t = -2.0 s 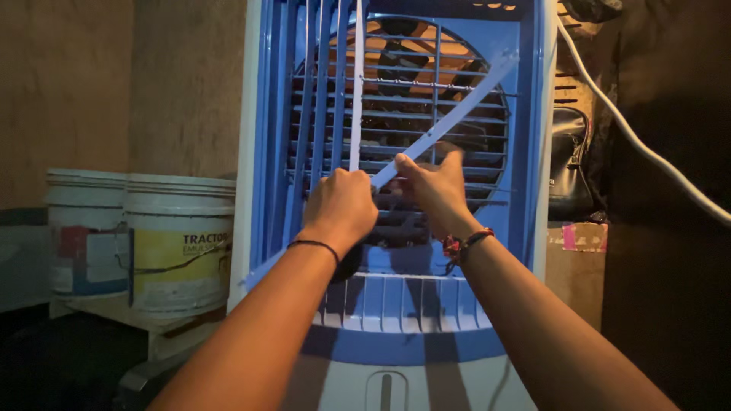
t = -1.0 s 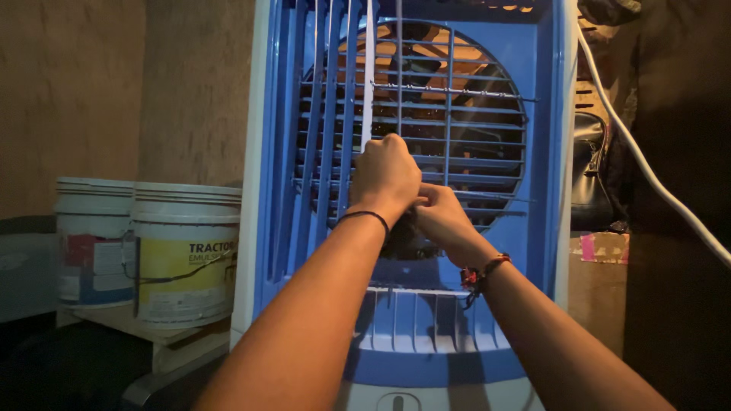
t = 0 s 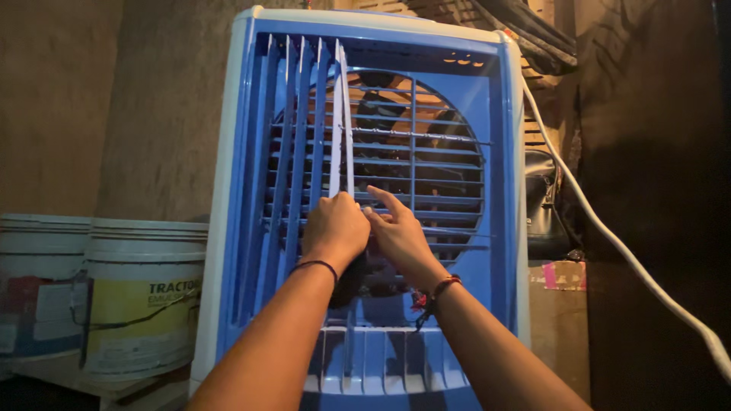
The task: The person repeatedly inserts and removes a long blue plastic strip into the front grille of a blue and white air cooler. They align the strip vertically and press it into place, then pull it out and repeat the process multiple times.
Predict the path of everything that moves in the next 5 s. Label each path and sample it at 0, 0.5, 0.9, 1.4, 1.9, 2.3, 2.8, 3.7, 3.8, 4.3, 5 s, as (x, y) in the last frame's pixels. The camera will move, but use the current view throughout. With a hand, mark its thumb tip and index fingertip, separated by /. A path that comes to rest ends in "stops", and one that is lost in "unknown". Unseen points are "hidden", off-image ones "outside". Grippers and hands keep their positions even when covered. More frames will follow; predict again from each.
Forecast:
long blue plastic strip: (351, 196) (353, 191) (349, 191) (345, 179) (344, 184) (345, 183) (347, 188) (345, 184) (345, 181) (345, 175) (341, 169)
black cloth: (348, 282) (348, 283) (344, 280) (345, 268) (342, 270) (341, 272) (346, 274) (342, 274) (341, 271) hidden hidden
left hand: (361, 208)/(352, 213) (363, 204)/(348, 203) (354, 203)/(343, 197) (349, 192)/(339, 190) (345, 197)/(338, 194) (346, 198)/(339, 193) (348, 201)/(340, 193) (346, 200)/(339, 195) (346, 196)/(339, 194) (349, 189)/(341, 189) (345, 180)/(338, 181)
right hand: (366, 211)/(367, 191) (366, 207)/(364, 184) (358, 202)/(356, 179) (352, 191)/(355, 172) (352, 198)/(353, 184) (351, 198)/(350, 183) (355, 201)/(354, 187) (352, 200)/(349, 189) (351, 197)/(349, 185) (353, 187)/(351, 177) (349, 179)/(349, 171)

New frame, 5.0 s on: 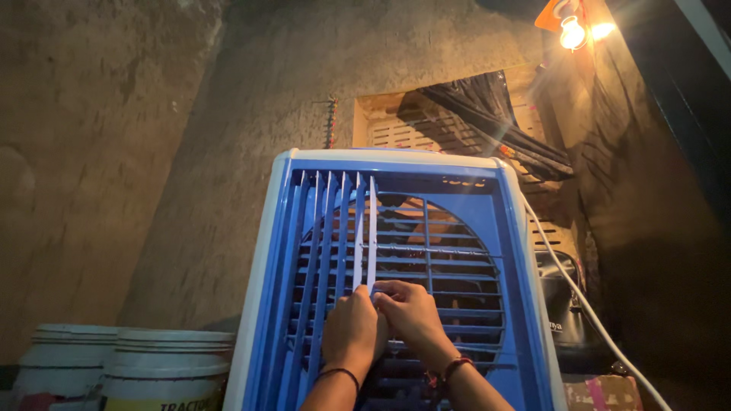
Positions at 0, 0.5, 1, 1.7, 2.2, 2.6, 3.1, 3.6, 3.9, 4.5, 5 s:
left hand: (374, 301)/(367, 299) (374, 302)/(368, 300) (371, 304)/(366, 300) (370, 301)/(366, 297) (373, 302)/(368, 296) (370, 301)/(366, 295) (370, 304)/(367, 299) (368, 305)/(366, 296) (371, 305)/(367, 295) (382, 310)/(373, 303) (389, 312)/(373, 303)

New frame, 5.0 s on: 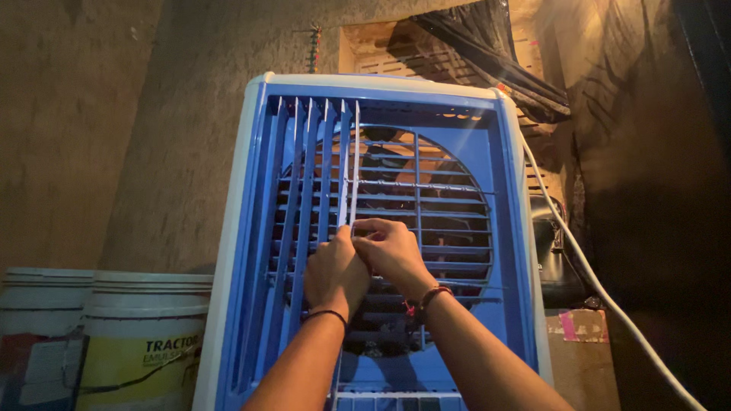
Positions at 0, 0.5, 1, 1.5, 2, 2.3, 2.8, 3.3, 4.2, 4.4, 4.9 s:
long blue plastic strip: (352, 225) (357, 231) (359, 229) (353, 218) (354, 215) (359, 221) (355, 226) (350, 225) (366, 221) (372, 223) (380, 226)
black cloth: hidden hidden hidden hidden hidden hidden hidden hidden (365, 314) (372, 318) (382, 321)
left hand: (367, 247)/(351, 239) (353, 243)/(352, 238) (360, 243)/(350, 238) (359, 232)/(346, 223) (356, 230)/(346, 222) (359, 233)/(351, 229) (355, 239)/(346, 236) (364, 252)/(348, 238) (380, 252)/(370, 248) (389, 257)/(376, 242) (407, 272)/(385, 257)
right hand: (356, 241)/(355, 227) (360, 243)/(363, 227) (373, 248)/(366, 225) (371, 235)/(365, 223) (368, 236)/(359, 229) (369, 237)/(363, 237) (356, 214)/(375, 196) (345, 212)/(365, 168) (358, 207)/(368, 164) (363, 206)/(371, 164) (376, 215)/(384, 174)

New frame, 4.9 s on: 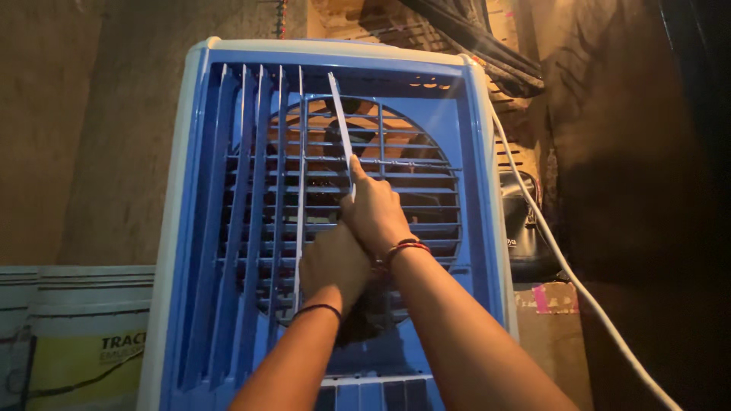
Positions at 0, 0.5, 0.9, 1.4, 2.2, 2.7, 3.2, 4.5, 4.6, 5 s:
long blue plastic strip: (353, 211) (344, 209) (344, 207) (348, 207) (350, 208) (332, 210) (327, 208) (344, 220) (346, 220) (347, 209)
black cloth: (358, 315) (343, 316) (343, 318) (343, 314) (343, 316) (326, 314) (330, 315) (314, 339) (312, 342) (305, 349)
left hand: (383, 261)/(359, 245) (364, 254)/(346, 242) (365, 254)/(347, 238) (369, 260)/(352, 229) (367, 256)/(351, 224) (340, 232)/(334, 224) (325, 239)/(322, 242) (323, 251)/(305, 252) (322, 254)/(307, 255) (318, 263)/(307, 267)
right hand: (348, 199)/(355, 154) (344, 196)/(349, 154) (344, 197)/(350, 154) (344, 198)/(354, 154) (346, 196)/(356, 153) (326, 198)/(342, 156) (309, 206)/(325, 218) (333, 248)/(346, 241) (335, 253)/(354, 223) (329, 267)/(353, 227)

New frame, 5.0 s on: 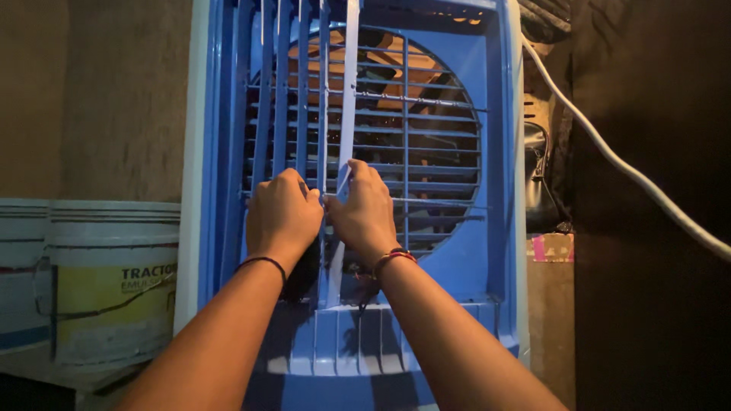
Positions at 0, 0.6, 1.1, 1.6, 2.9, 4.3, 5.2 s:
long blue plastic strip: (346, 143) (355, 154) (355, 165) (357, 189) hidden hidden hidden
black cloth: (303, 271) (304, 285) (301, 298) (302, 330) outside outside hidden
left hand: (315, 193)/(305, 197) (316, 202)/(307, 204) (316, 225)/(305, 221) (312, 267)/(309, 259) outside outside outside
right hand: (327, 198)/(352, 161) (340, 216)/(367, 180) (321, 233)/(336, 204) (320, 274)/(326, 258) outside outside outside

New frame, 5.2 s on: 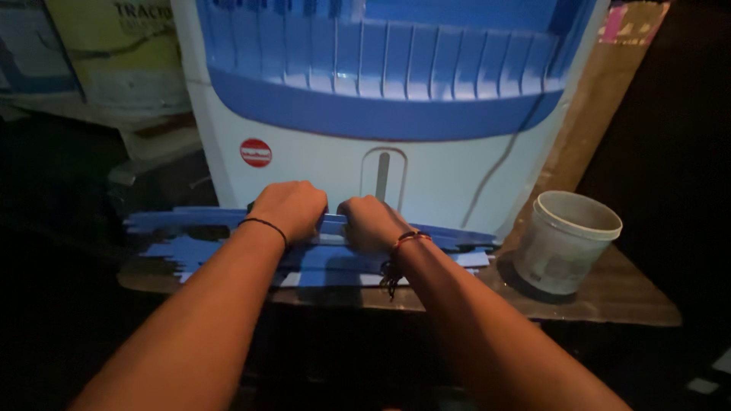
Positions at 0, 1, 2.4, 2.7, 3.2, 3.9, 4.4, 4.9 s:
long blue plastic strip: (329, 221) (320, 79) (343, 238) (345, 220) (334, 121) outside outside outside
long blue plastic strip: (327, 232) (293, 98) (339, 251) (338, 252) hidden hidden hidden hidden
black cloth: hidden hidden hidden hidden (262, 182) (272, 60) outside (337, 18)
left hand: (306, 228)/(310, 223) (262, 68)/outside (304, 229)/(312, 228) (303, 209)/(306, 212) (267, 100)/(280, 92) outside unknown
right hand: (352, 231)/(345, 225) (325, 115)/(315, 106) (372, 237)/(360, 233) (367, 229)/(362, 228) (344, 138)/(357, 139) outside outside outside

